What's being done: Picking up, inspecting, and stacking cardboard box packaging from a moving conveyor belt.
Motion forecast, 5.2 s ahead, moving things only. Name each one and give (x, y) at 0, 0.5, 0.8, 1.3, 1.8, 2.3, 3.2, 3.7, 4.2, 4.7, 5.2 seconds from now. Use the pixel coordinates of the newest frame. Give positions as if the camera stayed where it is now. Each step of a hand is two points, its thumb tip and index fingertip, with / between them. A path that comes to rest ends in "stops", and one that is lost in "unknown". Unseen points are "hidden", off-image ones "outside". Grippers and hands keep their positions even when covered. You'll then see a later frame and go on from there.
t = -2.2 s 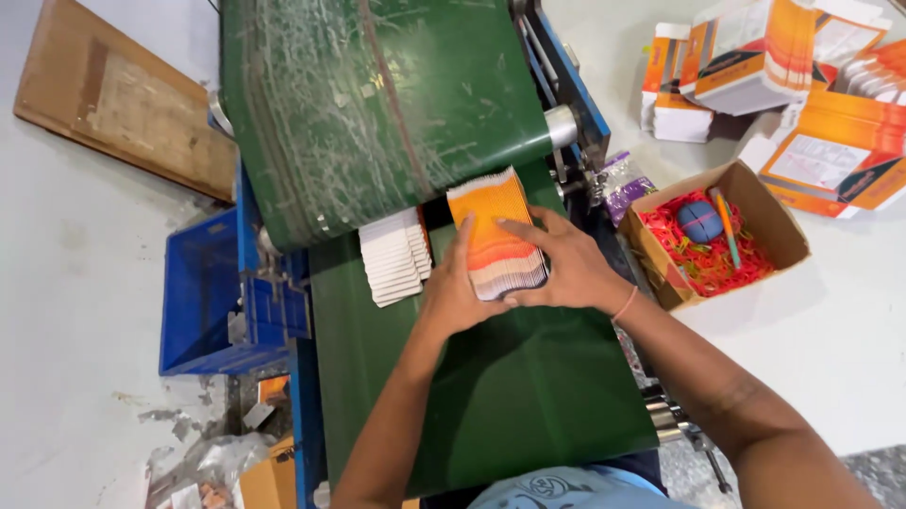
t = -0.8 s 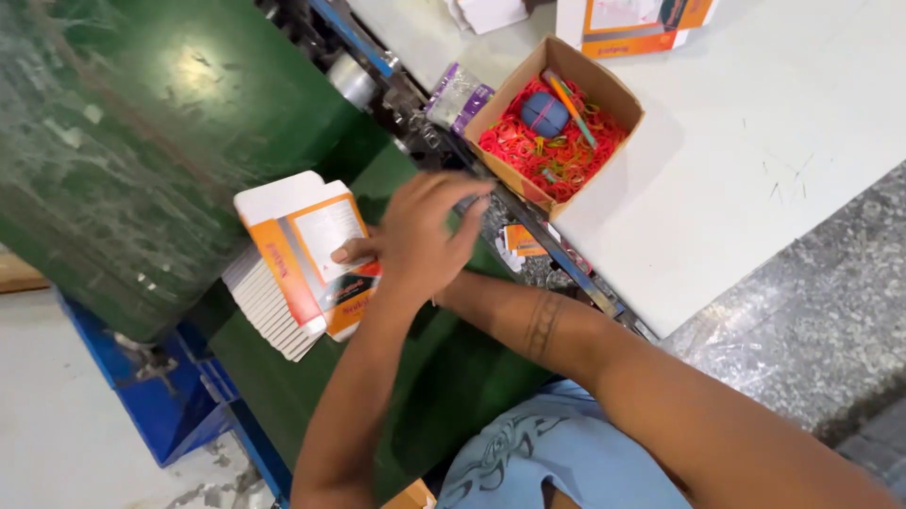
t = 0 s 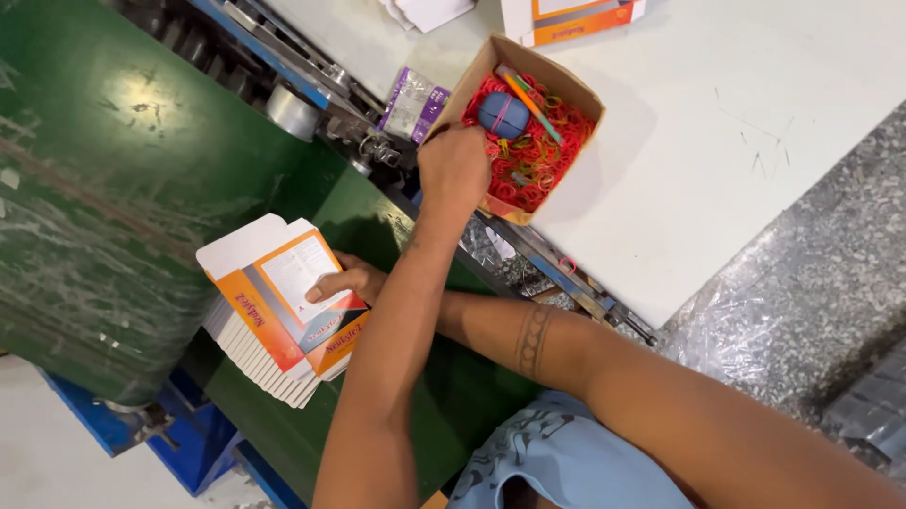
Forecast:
stack of orange and white flat cartons: (287, 294) (296, 299) (297, 283) (312, 441) outside outside (448, 253) (714, 151) outside outside hidden
red rubber band: hidden (477, 156) (284, 384) (256, 440) (225, 505) (270, 469) hidden hidden hidden hidden hidden
left hand: (479, 143)/(481, 150) (490, 165)/(483, 164) (280, 384)/(281, 389) (351, 418)/(340, 401) outside/(222, 476) (292, 477)/(275, 473) (395, 412)/(387, 412) (486, 345)/(483, 327) (515, 337)/(511, 331) (499, 375)/(494, 371) (311, 461)/(278, 456)
right hand: (314, 295)/(291, 271) (323, 294)/(306, 264) (337, 267)/(320, 272) (391, 375)/(356, 361) (406, 443)/(336, 373) (366, 416)/(351, 377) (527, 235)/(522, 159) (689, 167)/(826, 59) (784, 32)/outside (484, 249)/(490, 214) (347, 422)/(345, 366)

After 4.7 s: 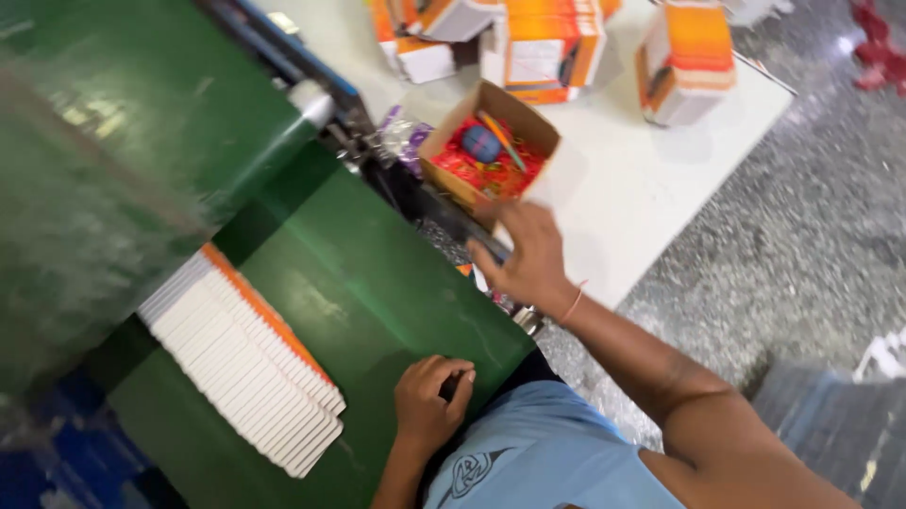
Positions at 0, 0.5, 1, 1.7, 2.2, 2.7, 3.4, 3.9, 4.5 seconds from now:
stack of orange and white flat cartons: (245, 361) (245, 361) (186, 320) (182, 338) (186, 335) (184, 337) (184, 340) (184, 343) (181, 348)
left hand: (470, 373)/(466, 368) (244, 508)/outside (121, 368)/(102, 361) (134, 388)/(94, 381) (142, 392)/(103, 382) (144, 399)/(103, 388) (153, 406)/(109, 392) (155, 416)/(109, 400) (158, 432)/(113, 409)
right hand: (474, 245)/(483, 215) (318, 427)/(309, 382) (166, 357)/(155, 300) (149, 378)/(127, 323) (158, 376)/(139, 323) (162, 380)/(142, 327) (168, 389)/(147, 335) (169, 394)/(149, 340) (171, 405)/(151, 349)

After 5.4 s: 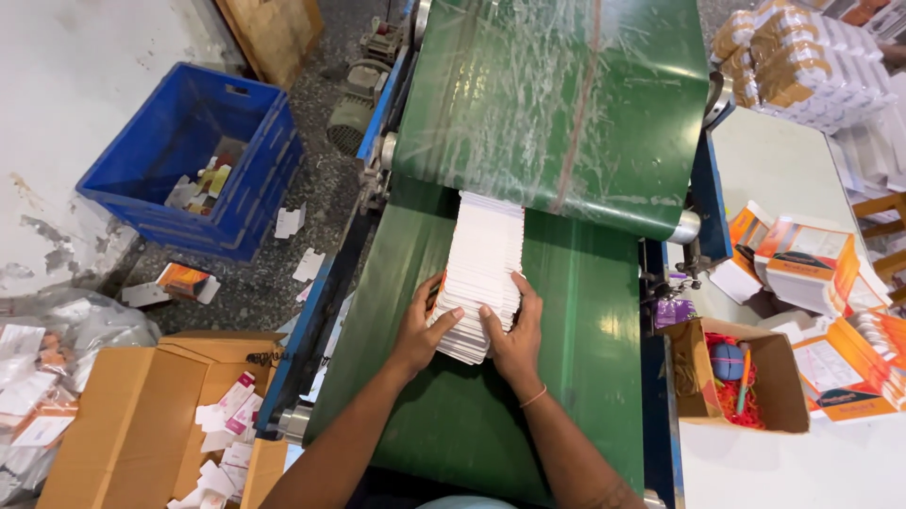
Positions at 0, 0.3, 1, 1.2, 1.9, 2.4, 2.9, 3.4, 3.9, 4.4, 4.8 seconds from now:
stack of orange and white flat cartons: (478, 279) (478, 281) (472, 286) (478, 291) (470, 288) (535, 369) (611, 291) (618, 287) (609, 295) (559, 332) (543, 282)
left hand: (460, 312)/(446, 272) (459, 318)/(444, 276) (453, 332)/(427, 286) (455, 316)/(429, 286) (457, 293)/(439, 252) (490, 450)/(504, 365) (566, 358)/(575, 260) (586, 347)/(595, 258) (580, 364)/(567, 283) (551, 323)/(551, 295) (745, 384)/(761, 375)
right hand: (483, 308)/(514, 275) (482, 312)/(513, 279) (480, 325)/(510, 289) (507, 295)/(542, 252) (484, 266)/(492, 236) (529, 429)/(573, 369) (610, 354)/(656, 281) (608, 344)/(647, 275) (598, 302)/(656, 276) (585, 341)/(577, 304) (558, 320)/(552, 315)

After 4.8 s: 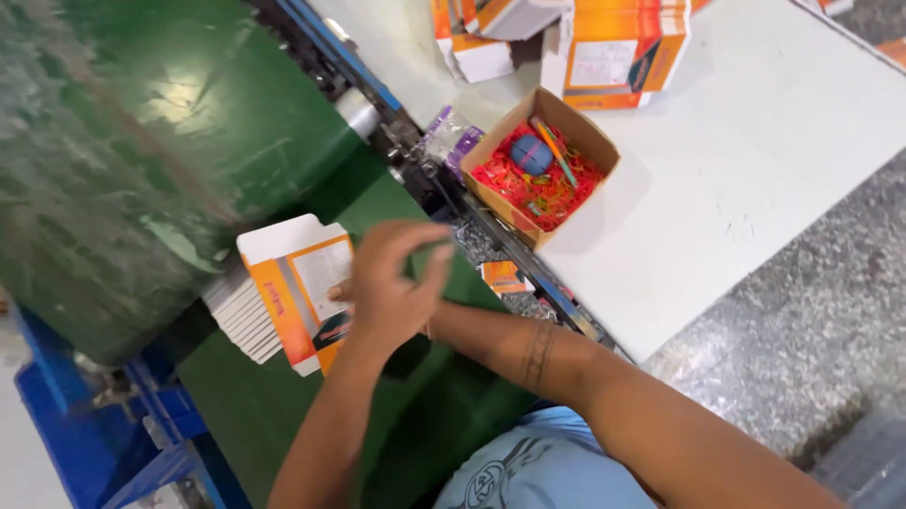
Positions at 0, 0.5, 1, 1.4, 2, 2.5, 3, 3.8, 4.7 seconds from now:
stack of orange and white flat cartons: (302, 290) (319, 281) (331, 274) (328, 290) (370, 427) outside (328, 433) (284, 440) (260, 440)
red rubber band: hidden hidden (528, 158) (416, 191) (297, 391) outside (271, 470) hidden hidden
left hand: (443, 250)/(439, 235) (521, 179)/(521, 182) (523, 158)/(520, 153) (409, 203)/(404, 190) (354, 438)/(350, 425) outside/(125, 488) (289, 506)/(277, 484) (340, 490)/(317, 490) (327, 470)/(300, 444)
right hand: (348, 298)/(349, 290) (341, 289)/(320, 275) (349, 284)/(334, 268) (363, 265)/(338, 278) (410, 387)/(381, 391) (381, 481)/(322, 397) (373, 392)/(357, 384) (335, 404)/(326, 347) (341, 415)/(347, 351)

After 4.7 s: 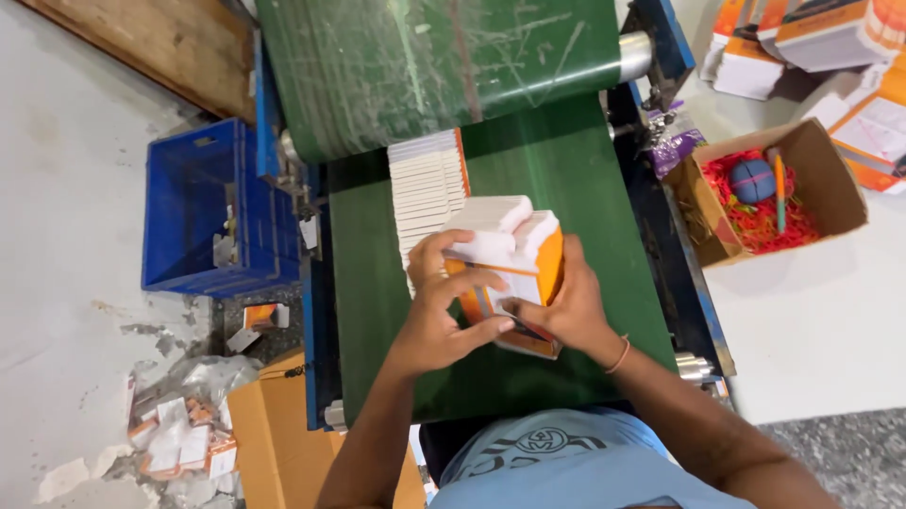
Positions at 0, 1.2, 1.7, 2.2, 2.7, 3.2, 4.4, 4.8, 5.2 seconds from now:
stack of orange and white flat cartons: (505, 271) (557, 252) (713, 255) (861, 258) outside outside hidden hidden hidden
stack of orange and white flat cartons: (428, 191) (428, 191) (428, 191) (428, 191) (428, 191) (428, 191) (425, 212) stops
left hand: (512, 333)/(503, 299) (536, 304)/(494, 251) (526, 322)/(512, 277) (534, 338)/(528, 303) (580, 360)/(586, 327) (591, 369)/(597, 339) (404, 198)/(391, 183) (401, 204)/(390, 189) (400, 208)/(390, 192)
right hand: (511, 301)/(544, 250) (567, 292)/(575, 211) unknown

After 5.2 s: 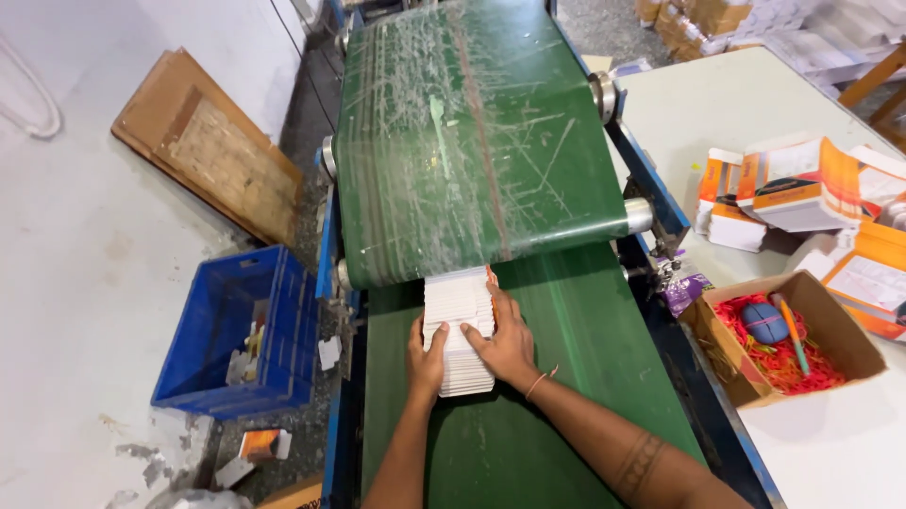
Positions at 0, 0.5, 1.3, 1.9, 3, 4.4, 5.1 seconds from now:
stack of orange and white flat cartons: (460, 329) (457, 330) (458, 333) (458, 339) (459, 341) (465, 358) (541, 361)
left hand: (443, 325)/(434, 312) (441, 329)/(433, 316) (442, 337)/(433, 322) (444, 345)/(433, 330) (444, 358)/(429, 341) (453, 381)/(429, 348) (527, 427)/(523, 367)
right hand: (465, 327)/(492, 282) (465, 333)/(494, 287) (467, 339)/(495, 292) (467, 347)/(494, 299) (466, 360)/(494, 310) (446, 343)/(462, 297) (560, 378)/(596, 307)

